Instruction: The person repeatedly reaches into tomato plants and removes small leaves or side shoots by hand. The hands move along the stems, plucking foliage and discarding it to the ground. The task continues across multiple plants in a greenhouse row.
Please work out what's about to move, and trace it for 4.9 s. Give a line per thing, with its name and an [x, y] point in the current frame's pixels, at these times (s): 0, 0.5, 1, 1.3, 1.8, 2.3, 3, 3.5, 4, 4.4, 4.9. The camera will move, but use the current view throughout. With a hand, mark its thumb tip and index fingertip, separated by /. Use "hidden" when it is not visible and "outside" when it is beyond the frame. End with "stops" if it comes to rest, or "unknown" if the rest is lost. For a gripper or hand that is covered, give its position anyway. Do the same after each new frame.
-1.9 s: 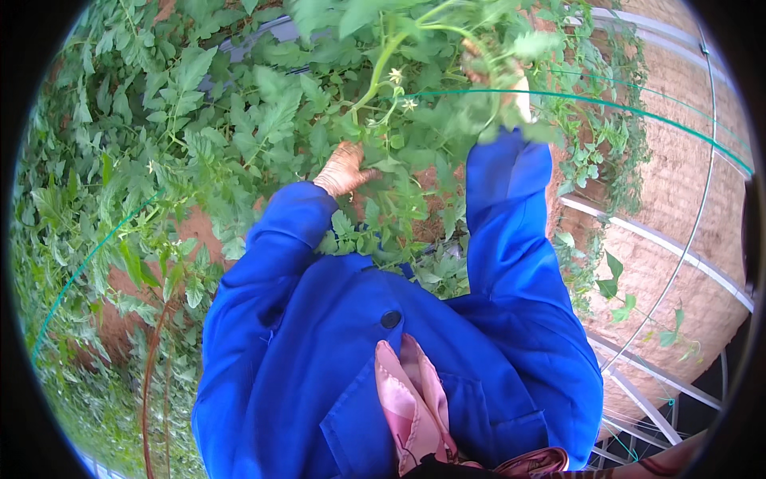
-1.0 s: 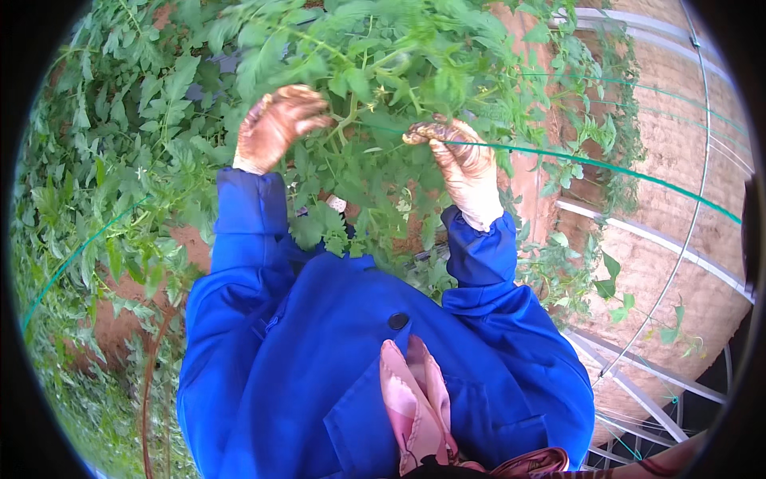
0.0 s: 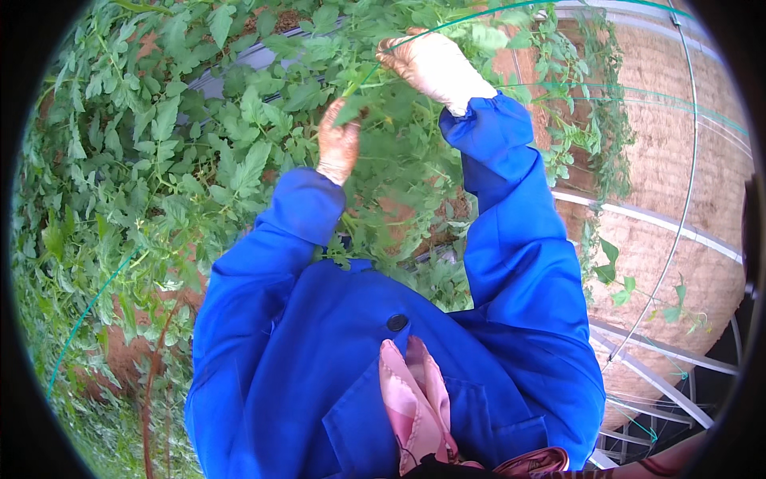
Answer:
tomato vine: [357, 84] [369, 107] [383, 131] [387, 136] [328, 70] [349, 80] [433, 133] stops
green support twine: [479, 14] outside [469, 4] [476, 10] [551, 61] [545, 75] [538, 93] stops
tomato vine: hidden hidden hidden hidden hidden [457, 72] [457, 72] [445, 82] [469, 57] [543, 109] [514, 103]
green support twine: hidden hidden hidden hidden hidden [563, 69] [563, 69] [563, 69] [579, 71] [528, 49] [533, 52]
left hand: [355, 110]/[352, 93] [362, 90]/[366, 81] [393, 113]/[400, 110] [374, 146]/[383, 133] [325, 65]/[331, 55] [347, 70]/[352, 56] [441, 192]/[447, 169] [401, 106]/[408, 97] [457, 64]/[452, 54] [478, 82]/[484, 76] [482, 122]/[483, 110]
right hand: [383, 61]/[384, 54] [366, 62]/[354, 60] [383, 49]/[385, 41] [400, 47]/[399, 40] [362, 113]/[337, 84] [503, 114]/[477, 90] [545, 137]/[531, 122] [527, 77]/[525, 38] [511, 100]/[501, 99] [532, 121]/[544, 98] [535, 189]/[525, 182]

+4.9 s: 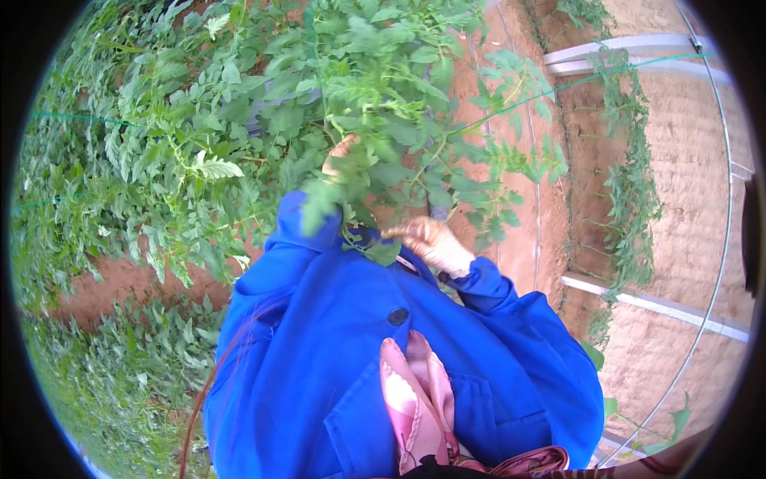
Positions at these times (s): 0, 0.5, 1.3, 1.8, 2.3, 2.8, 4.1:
tomato vine: [353, 120] [330, 147] [371, 141] [295, 96] [303, 119] [337, 138] [344, 73]
green support twine: [314, 42] [347, 21] [476, 88] [468, 57] [453, 39] [380, 23] outside
left hand: [359, 156]/[365, 143] [324, 125]/[330, 123] [374, 131]/[364, 131] [324, 193]/[325, 189] [339, 164]/[349, 146] [362, 154]/[364, 145] [272, 81]/[270, 64]
right hand: [405, 244]/[389, 233] [304, 107]/[297, 95] [358, 130]/[345, 124] [362, 115]/[350, 108] [354, 122]/[346, 121] [347, 68]/[346, 66] [433, 234]/[425, 216]

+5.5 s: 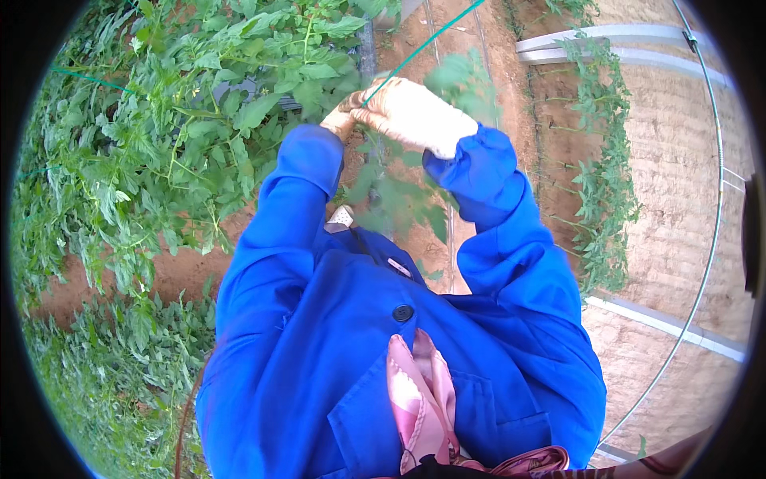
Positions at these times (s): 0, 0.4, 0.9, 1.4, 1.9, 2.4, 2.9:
tomato vine: [395, 168] [402, 174] [399, 177] [322, 122] [388, 92] [367, 100] [411, 118]
green support twine: [425, 46] [449, 23] [368, 39] [528, 29] [489, 66] [471, 36] [500, 73]
left hand: [367, 99]/[372, 89] [401, 176]/[394, 159] [411, 177]/[414, 165] [322, 101]/[332, 92] [381, 70]/[387, 67] [333, 155]/[339, 150] [371, 131]/[379, 120]
right hand: [356, 117]/[373, 110] [363, 89]/[371, 88] [340, 72]/[345, 70] [438, 70]/[434, 73] [353, 130]/[346, 121] [387, 97]/[374, 86] [399, 149]/[404, 133]

